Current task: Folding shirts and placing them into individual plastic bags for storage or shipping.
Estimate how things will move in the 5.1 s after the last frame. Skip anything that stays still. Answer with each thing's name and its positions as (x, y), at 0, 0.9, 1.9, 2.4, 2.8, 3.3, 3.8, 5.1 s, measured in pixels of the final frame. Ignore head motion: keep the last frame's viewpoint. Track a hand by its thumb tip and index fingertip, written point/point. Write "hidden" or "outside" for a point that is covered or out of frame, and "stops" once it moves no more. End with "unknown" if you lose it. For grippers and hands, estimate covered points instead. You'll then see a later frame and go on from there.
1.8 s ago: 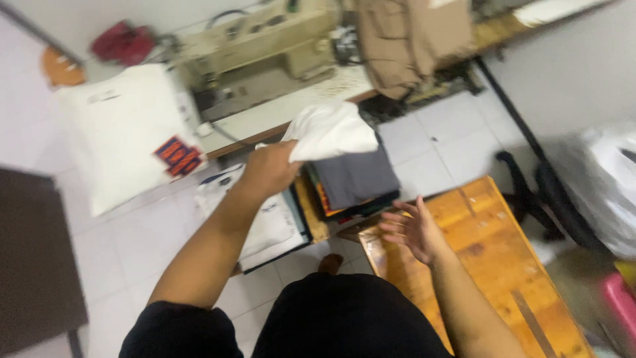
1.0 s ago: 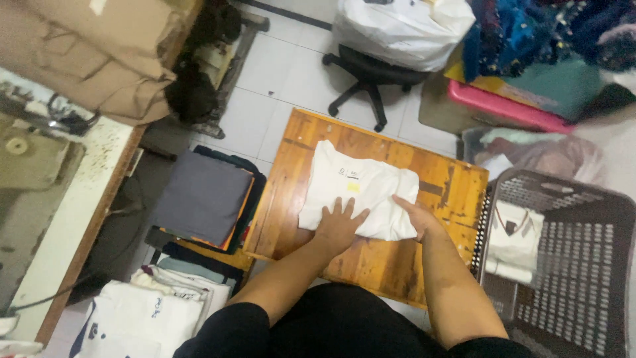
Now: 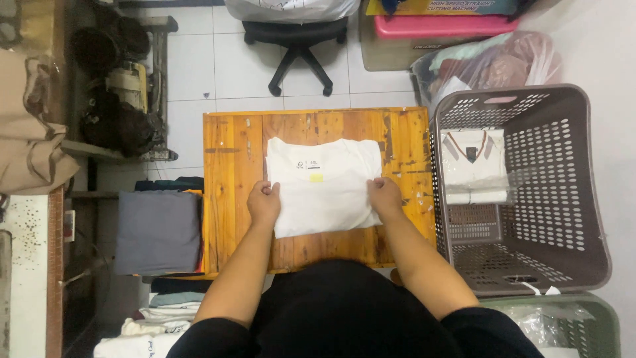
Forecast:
white T-shirt with yellow sticker: (324, 187) (325, 183) (382, 118) (335, 177) (332, 180) (329, 182) (346, 180) (324, 186)
left hand: (279, 185)/(271, 186) (289, 188)/(267, 182) (316, 115)/(354, 128) (299, 200)/(302, 197) (315, 214)/(305, 206) (310, 230)/(309, 222) (314, 231)/(320, 208) (254, 242)/(253, 220)
right hand: (367, 182)/(375, 183) (351, 187)/(371, 180) (385, 189)/(370, 161) (308, 192)/(330, 173) (303, 200)/(321, 172) (315, 203)/(334, 196) (404, 184)/(402, 180) (427, 185)/(427, 176)

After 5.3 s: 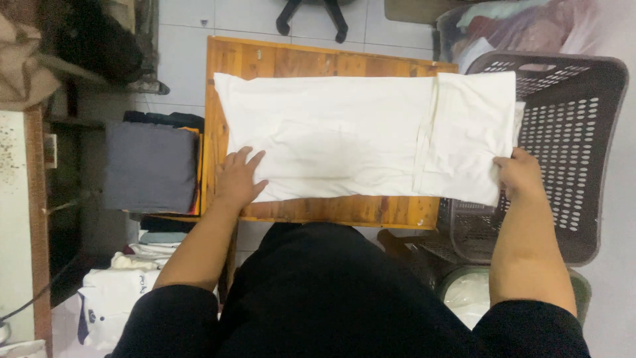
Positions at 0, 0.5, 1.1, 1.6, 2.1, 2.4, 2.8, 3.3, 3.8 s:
white T-shirt with yellow sticker: (366, 136) (349, 137) (354, 137) (357, 135) (354, 134) (349, 136) stops
left hand: (267, 181)/(262, 152) (266, 161)/(269, 155) (254, 161)/(236, 144) (250, 169)/(241, 161) (245, 141)/(245, 135) (250, 158)/(240, 153) (254, 169)/(250, 161) (265, 187)/(246, 167) (264, 185)/(247, 169)
right hand: (495, 160)/(498, 153) (409, 171)/(429, 151) (391, 171)/(409, 153) (388, 171)/(405, 148) (390, 172)/(405, 150) (393, 172)/(406, 153) (378, 174)/(382, 171) (382, 167)/(386, 165) (380, 164)/(385, 156)

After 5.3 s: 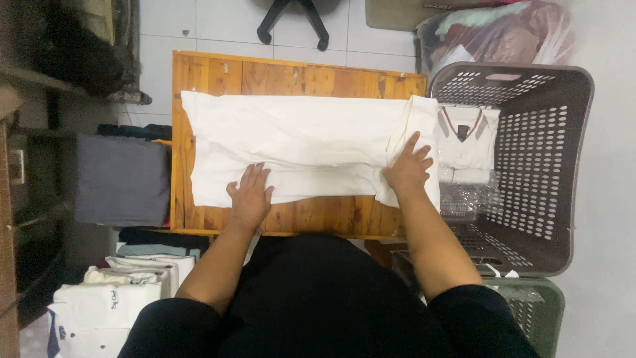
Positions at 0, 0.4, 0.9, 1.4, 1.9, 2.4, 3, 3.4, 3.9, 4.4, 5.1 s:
white T-shirt with yellow sticker: (311, 149) (312, 145) (317, 150) (311, 146) (309, 146) (320, 149) (329, 149) (309, 146) (295, 150) (290, 145) (219, 151)
left hand: (269, 187)/(268, 171) (256, 175)/(257, 167) (250, 133)/(259, 128) (231, 186)/(244, 172) (240, 192)/(243, 175) (388, 206)/(404, 187) (393, 179)/(398, 163) (365, 122)/(375, 129) (334, 142)/(319, 129) (318, 157)/(301, 132) (244, 134)/(263, 129)
right hand: (385, 171)/(418, 135) (387, 158)/(416, 149) (404, 164)/(413, 158) (400, 158)/(414, 154) (424, 158)/(431, 142) (448, 170)/(460, 169) (459, 156)/(465, 140) (382, 150)/(380, 125) (375, 160)/(393, 152) (361, 152)/(381, 145) (250, 167)/(255, 113)

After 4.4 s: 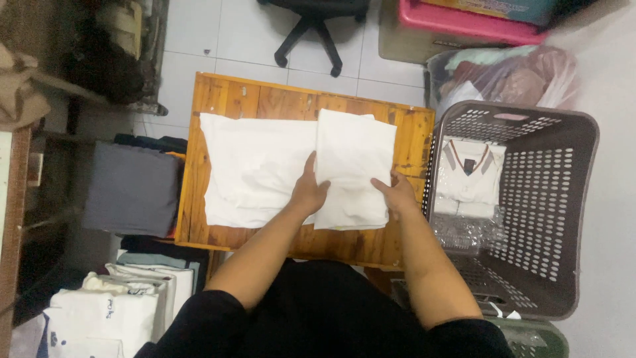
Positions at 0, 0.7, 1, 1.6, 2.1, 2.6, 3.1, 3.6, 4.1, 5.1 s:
white T-shirt with yellow sticker: (300, 169) (249, 168) (247, 171) (258, 164) (255, 156) (269, 164) (275, 171) (278, 171) (278, 173) (320, 171)
left hand: (327, 183)/(313, 158) (258, 158)/(277, 153) (212, 172)/(206, 169) (221, 179)/(214, 159) (209, 124)/(237, 126) (175, 151)/(195, 158) (238, 200)/(231, 200) (224, 170)/(219, 171) (231, 205)/(227, 201) (321, 226)/(328, 194)
right hand: (369, 180)/(388, 175) (262, 190)/(272, 140) (258, 180)/(273, 154) (282, 176)/(296, 172) (234, 177)/(241, 137) (290, 212)/(311, 205) (320, 163)/(327, 163) (325, 159)/(323, 168) (321, 180)/(325, 191) (456, 325)/(473, 322)

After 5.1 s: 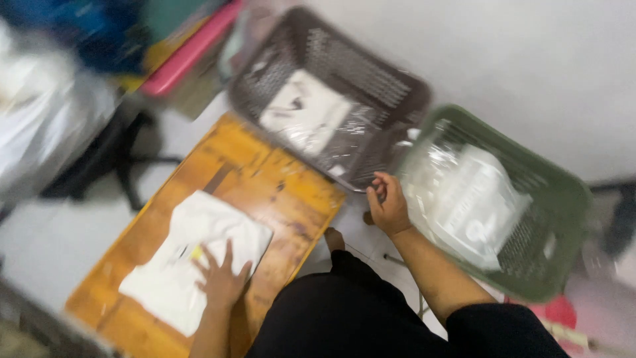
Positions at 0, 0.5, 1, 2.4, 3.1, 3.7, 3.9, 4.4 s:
white T-shirt with yellow sticker: (196, 259) (196, 259) (196, 259) (196, 259) (196, 259) (196, 259) (226, 231) (220, 237)
clear plastic bag: hidden (424, 178) (430, 173) (204, 281) (175, 294) (178, 307) (167, 322) (128, 351)
left hand: (250, 261)/(229, 240) (273, 226)/(249, 209) (264, 245)/(242, 219) (176, 312)/(181, 296) (122, 345)/(125, 341) (228, 271)/(210, 268) (208, 294)/(207, 288) (182, 312)/(185, 309)
right hand: (372, 189)/(375, 175) (419, 199)/(439, 188) (443, 187)/(439, 192) (233, 263)/(237, 234) (224, 214)/(226, 214) (234, 251)/(238, 251) (239, 209)/(249, 186) (228, 229)/(246, 208)

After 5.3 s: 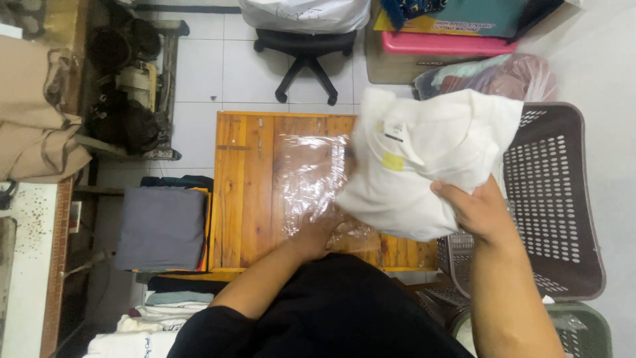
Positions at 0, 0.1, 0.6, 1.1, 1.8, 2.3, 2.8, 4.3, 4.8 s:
white T-shirt with yellow sticker: (425, 161) (383, 157) (338, 201) (337, 201) (336, 207) (334, 213) (333, 217) (337, 215) (341, 207)
left hand: (336, 247)/(347, 217) (334, 225)/(334, 200) (298, 218)/(285, 202) (296, 219)/(284, 208) (297, 237)/(290, 232) (296, 212)/(283, 211) (295, 214)/(277, 219) (304, 220)/(288, 210) (347, 225)/(329, 187)
right hand: (435, 186)/(451, 140) (408, 181)/(422, 145) (367, 199)/(387, 196) (377, 209)/(390, 209) (373, 225)/(379, 214) (377, 202)/(381, 206) (359, 205)/(381, 206) (351, 215)/(381, 208) (312, 199)/(344, 198)

